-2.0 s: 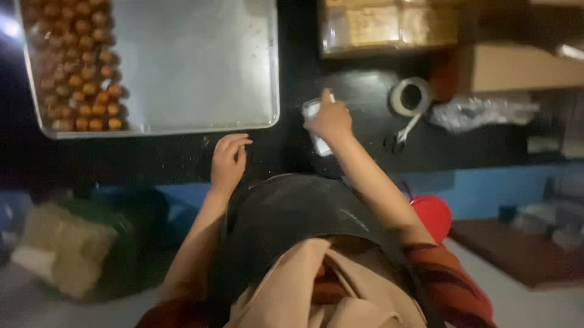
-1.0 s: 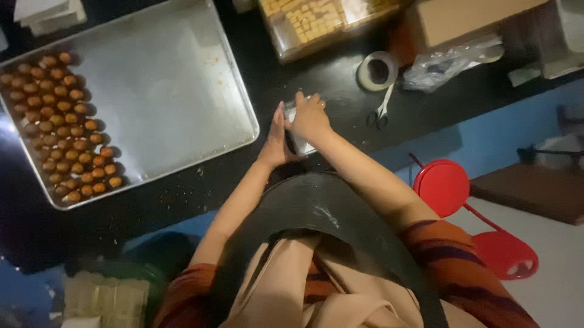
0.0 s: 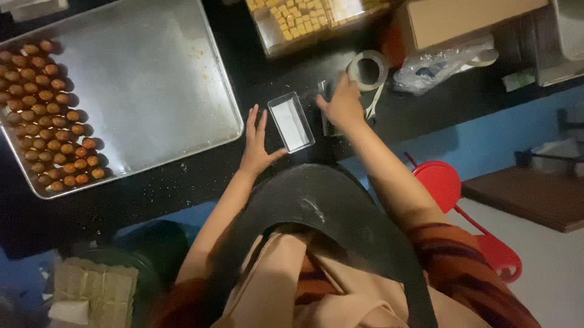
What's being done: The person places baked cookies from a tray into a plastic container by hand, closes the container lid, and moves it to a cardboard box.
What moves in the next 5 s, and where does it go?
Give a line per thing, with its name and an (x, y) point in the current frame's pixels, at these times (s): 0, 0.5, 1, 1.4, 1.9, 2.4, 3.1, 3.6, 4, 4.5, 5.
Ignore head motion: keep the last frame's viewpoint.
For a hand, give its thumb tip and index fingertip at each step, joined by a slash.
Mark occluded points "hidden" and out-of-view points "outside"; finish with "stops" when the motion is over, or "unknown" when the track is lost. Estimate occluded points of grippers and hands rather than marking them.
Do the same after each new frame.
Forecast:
roll of clear tape: (368, 70) (368, 70) (360, 68) (394, 33) outside outside stops
clear box of yellow stick cookies: (292, 23) (292, 23) (292, 23) (293, 21) (292, 21) (292, 25) (337, 66) (354, 49) (358, 49) (351, 49) (351, 49)
left hand: (292, 154)/(266, 113) (277, 102)/(267, 84) (286, 29)/outside (262, 31)/(259, 32) (256, 30)/(255, 24) (280, 35)/(259, 33) (332, 75)/(308, 71) (356, 61)/(327, 56) (352, 36)/(320, 51) (311, 62)/(293, 68) (291, 116)/(291, 114)
right hand: (320, 99)/(343, 79) (326, 94)/(342, 86) (367, 98)/(362, 86) (396, 69)/(393, 57) outside (299, 15)/(308, 39) (342, 62)/(342, 78) (359, 46)/(357, 67) (366, 74)/(366, 74) (423, 78)/(420, 84) (409, 71)/(416, 82)

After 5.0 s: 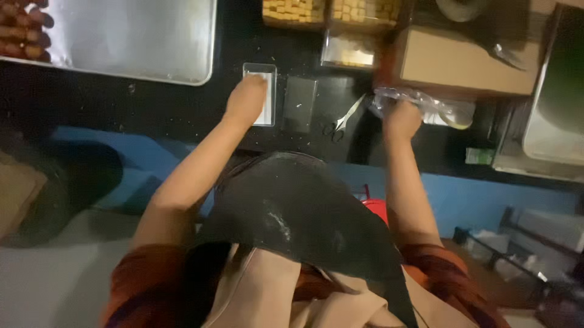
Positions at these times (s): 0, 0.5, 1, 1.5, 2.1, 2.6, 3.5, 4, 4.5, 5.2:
large metal baking tray: (105, 32) (105, 32) (105, 32) (105, 32) (105, 32) (38, 1) outside (114, 32) (142, 78) (139, 61)
clear plastic container with white liner: (260, 94) (249, 91) (243, 105) (240, 105) (241, 100) (236, 109) (233, 107) (261, 102) (264, 94) (264, 93)
small white sachet: hidden (419, 119) (249, 83) (241, 91) (242, 92) hidden hidden hidden hidden hidden
left hand: (266, 88)/(268, 87) (257, 89)/(258, 84) (250, 109)/(251, 112) (246, 114)/(249, 107) (246, 127)/(246, 124) (129, 84)/(129, 78) (7, 57)/outside (109, 145)/(109, 142) (166, 181)/(167, 186) (182, 153)/(183, 147)
right hand: (394, 103)/(396, 116) (414, 126)/(418, 120) (256, 86)/(255, 83) (255, 92)/(251, 89) (254, 98)/(247, 88) (213, 53)/(227, 48) (201, 121)/(243, 99) (235, 114)/(275, 91) (240, 105)/(277, 79) (206, 83)/(210, 76)

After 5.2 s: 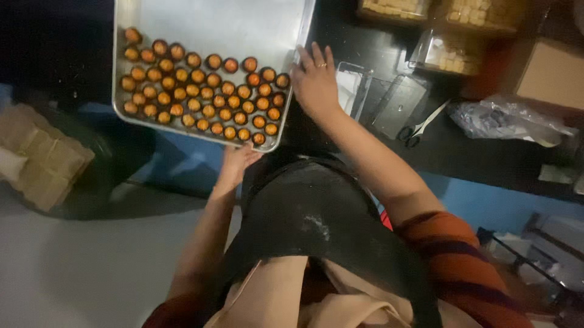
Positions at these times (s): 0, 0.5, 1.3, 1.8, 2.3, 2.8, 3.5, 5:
large metal baking tray: (214, 47) (223, 45) (210, 25) stops
clear plastic container with white liner: (349, 91) (344, 94) (323, 96) (323, 96) (324, 94) (323, 89) (328, 93) (327, 91)
round golden cookie in dark paper cup: (283, 81) (283, 81) (269, 39) (303, 9) (315, 62) stops
round golden cookie in dark paper cup: (268, 75) (268, 75) (268, 75) (268, 75) (268, 75) (268, 75) (249, 7) (330, 67)
round golden cookie in dark paper cup: (250, 65) (250, 65) (250, 65) (250, 65) (250, 65) (250, 65) (250, 65) (242, 20)
left hand: (252, 147)/(249, 139) (263, 128)/(251, 127) (245, 77)/(241, 74) (306, 138)/(310, 120) (321, 139)/(330, 106) (320, 131)/(323, 111) (310, 142)/(322, 118) (308, 136)/(317, 113)
right hand: (290, 77)/(292, 68) (329, 101)/(373, 77) (289, 56)/(298, 56) (309, 33)/(312, 34) (317, 81)/(324, 71) (320, 73)/(325, 65) (287, 59)/(268, 46) (278, 44)/(254, 31)

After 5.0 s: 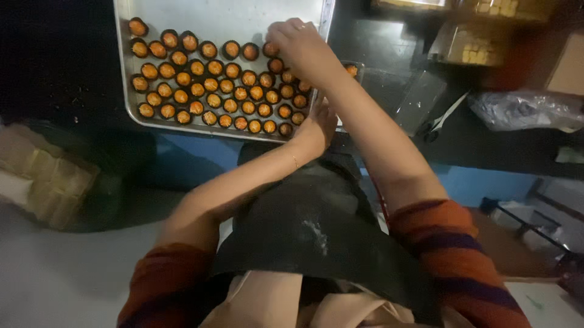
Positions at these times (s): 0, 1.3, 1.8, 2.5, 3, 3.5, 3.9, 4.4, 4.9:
round golden cookie in dark paper cup: (271, 49) (339, 84) stops
round golden cookie in dark paper cup: (276, 66) (276, 66) (274, 68) (330, 98) (330, 90) stops
round golden cookie in dark paper cup: (288, 77) (288, 77) (288, 77) (288, 77) (288, 77) (292, 68) (344, 106) (348, 97) hidden
left hand: (327, 143)/(335, 117) (330, 136)/(327, 127) (315, 138)/(344, 125) (329, 139)/(329, 138) (320, 142)/(325, 138) (324, 138)/(334, 127) (328, 138)/(328, 138) (328, 140)/(327, 140) (322, 136)/(332, 125)
right hand: (296, 54)/(271, 44) (342, 98)/(347, 84) (283, 78)/(272, 68) (331, 111)/(331, 96) (324, 92)/(330, 86) (294, 70)/(291, 73) (349, 117)/(346, 106) (350, 108)/(351, 103) (312, 89)/(297, 86)

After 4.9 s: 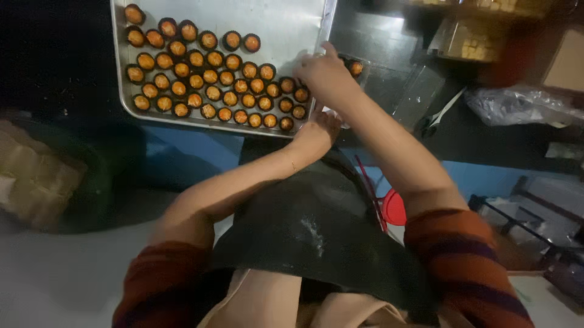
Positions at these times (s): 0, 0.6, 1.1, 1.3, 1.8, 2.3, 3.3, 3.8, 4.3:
round golden cookie in dark paper cup: (305, 77) (346, 95) (335, 105) (337, 99) (335, 98) (334, 100) (345, 93) (342, 96) (338, 98)
round golden cookie in dark paper cup: (287, 85) (287, 85) (287, 85) (287, 85) (287, 85) (287, 85) (287, 85) (288, 87) (354, 90)
left hand: (325, 130)/(334, 119) (330, 134)/(335, 126) (328, 134)/(328, 133) (329, 134)/(332, 130) (332, 132)/(331, 129) (328, 134)/(328, 132) (327, 133)/(324, 136) (318, 170)/(320, 153) (319, 157)/(328, 135)
right hand: (315, 81)/(300, 78) (349, 105)/(346, 93) (339, 116)/(340, 104) (340, 107)/(343, 97) (340, 110)/(340, 97) (337, 114)/(341, 99) (332, 98)/(340, 84) (290, 100)/(289, 79) (350, 102)/(358, 84)

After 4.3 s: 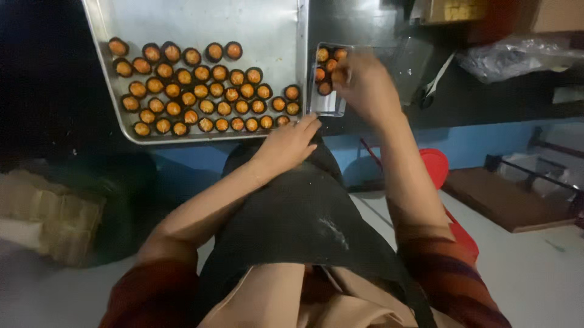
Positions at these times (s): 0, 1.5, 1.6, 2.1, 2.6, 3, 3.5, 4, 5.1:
round golden cookie in dark paper cup: (339, 77) hidden hidden hidden hidden hidden hidden hidden (335, 99)
round golden cookie in dark paper cup: (292, 93) (292, 93) (292, 93) (287, 87) (285, 88) (284, 88) (316, 74) (320, 103) hidden
left hand: (317, 150)/(321, 126) (315, 165)/(319, 140) (315, 164)/(320, 139) (302, 145)/(291, 140) (292, 145)/(283, 137) (289, 150)/(280, 143) (293, 149)/(283, 142) (305, 151)/(300, 142) (316, 90)/(345, 59)
right hand: (337, 90)/(341, 71) (297, 89)/(285, 86) (295, 82)/(287, 80) (298, 93)/(297, 87) (292, 90)/(288, 84) (288, 87)/(284, 83) (325, 84)/(313, 75) (322, 117)/(320, 104) (333, 99)/(347, 103)

